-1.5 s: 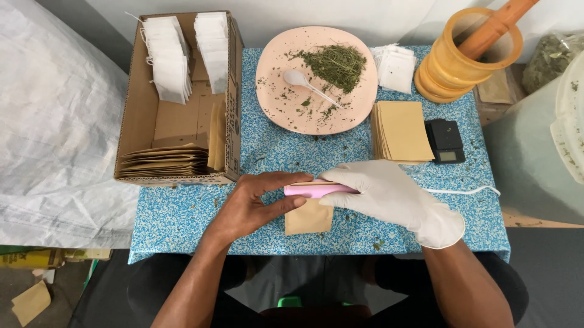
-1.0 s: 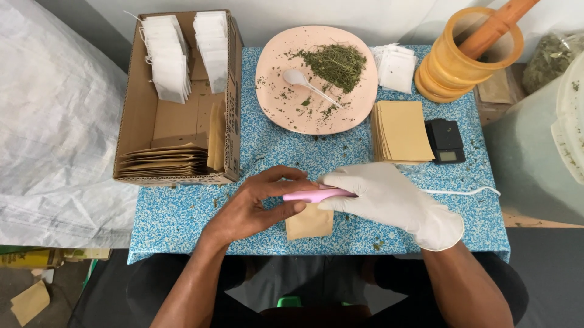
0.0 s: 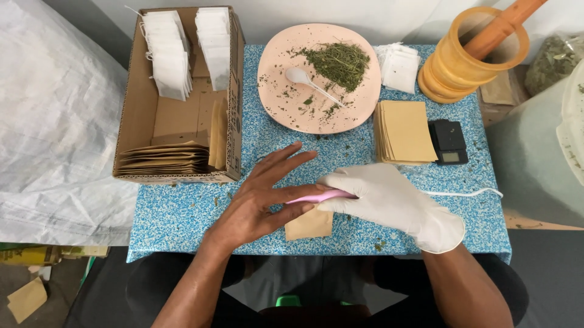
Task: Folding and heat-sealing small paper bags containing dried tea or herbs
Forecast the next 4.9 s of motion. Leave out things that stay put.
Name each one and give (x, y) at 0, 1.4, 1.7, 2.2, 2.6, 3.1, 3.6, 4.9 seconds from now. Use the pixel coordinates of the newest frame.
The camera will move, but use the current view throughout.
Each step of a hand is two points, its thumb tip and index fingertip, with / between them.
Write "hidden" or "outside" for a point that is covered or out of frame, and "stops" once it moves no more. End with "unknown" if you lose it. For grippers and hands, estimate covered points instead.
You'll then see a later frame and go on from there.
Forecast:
pink mini heat sealer: (328, 194) (331, 167) (328, 166) (326, 164) stops
small brown paper bag: (309, 221) (307, 191) (304, 188) (301, 190) (302, 188) (303, 187) stops
left hand: (310, 207)/(325, 189) (292, 185)/(301, 185) (286, 179)/(298, 180) (286, 176)/(296, 183) (287, 175)/(296, 182) (288, 174)/(298, 181) (286, 174)/(297, 183) (290, 170)/(301, 179)
right hand: (322, 202)/(339, 202) (333, 178)/(324, 159) (331, 177)/(323, 155) (324, 174)/(317, 151) (325, 173)/(318, 152) (329, 172)/(323, 150) stops

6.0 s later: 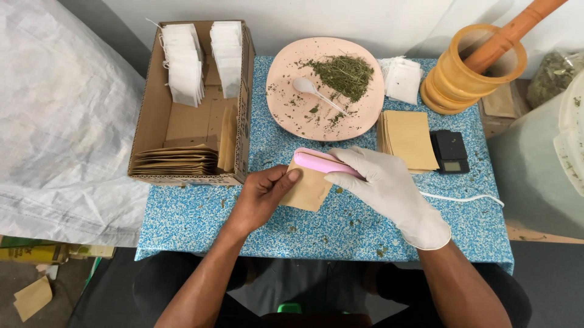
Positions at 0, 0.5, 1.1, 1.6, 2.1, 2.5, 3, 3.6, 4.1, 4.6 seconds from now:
pink mini heat sealer: (331, 164) (329, 165) (363, 134) (348, 164) (334, 179) (334, 180) (342, 189) stops
small brown paper bag: (308, 187) (306, 187) (290, 162) (289, 160) (295, 161) (293, 160) (290, 157) (293, 156) (314, 173) (314, 179)
left hand: (293, 174)/(305, 185) (293, 174)/(304, 185) (268, 162)/(280, 168) (271, 159)/(267, 186) (268, 165)/(284, 167) (266, 164)/(282, 166) (265, 162)/(283, 163) (274, 164)/(294, 164) (281, 168)/(289, 161) (296, 170)/(301, 160)
right hand: (330, 175)/(326, 154) (329, 179)/(324, 152) (355, 148)/(364, 116) (334, 176)/(344, 159) (323, 188)/(330, 163) (323, 188)/(331, 163) (330, 160)/(334, 152) (325, 163)/(324, 161) (344, 152)/(333, 149) (340, 159)/(329, 158)

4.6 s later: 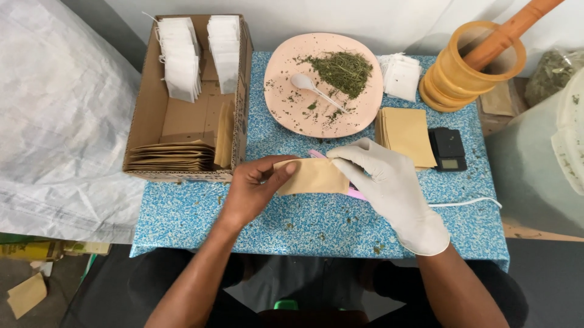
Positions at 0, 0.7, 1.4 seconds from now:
small brown paper bag: (312, 176) (297, 164) (183, 129)
left hand: (294, 166)/(299, 156) (275, 162)/(291, 156) (166, 120)/(180, 111)
right hand: (338, 156)/(327, 154) (338, 162)/(324, 153) (354, 146)/(346, 141)

